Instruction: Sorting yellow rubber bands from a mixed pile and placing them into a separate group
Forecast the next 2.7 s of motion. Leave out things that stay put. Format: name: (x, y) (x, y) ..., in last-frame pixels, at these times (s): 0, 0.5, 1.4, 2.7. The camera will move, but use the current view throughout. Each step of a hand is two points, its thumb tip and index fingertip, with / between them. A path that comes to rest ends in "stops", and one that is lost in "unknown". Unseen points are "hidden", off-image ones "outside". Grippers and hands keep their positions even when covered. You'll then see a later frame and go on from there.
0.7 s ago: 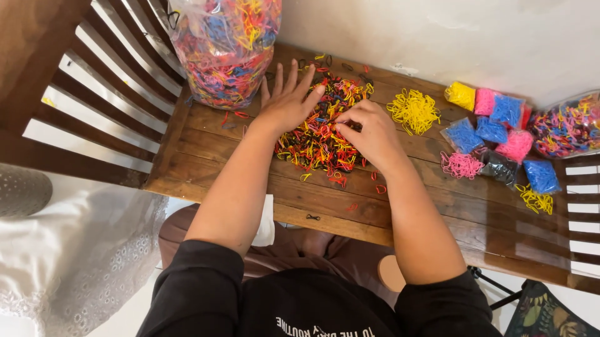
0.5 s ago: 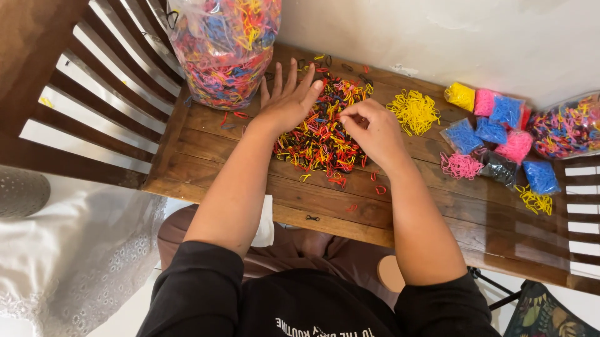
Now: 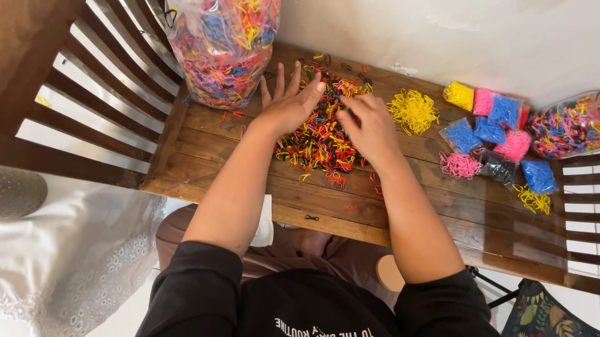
right hand: (340, 112)/(339, 97) (340, 122)/(337, 110) (341, 122)/(334, 115) (336, 120)/(337, 117)

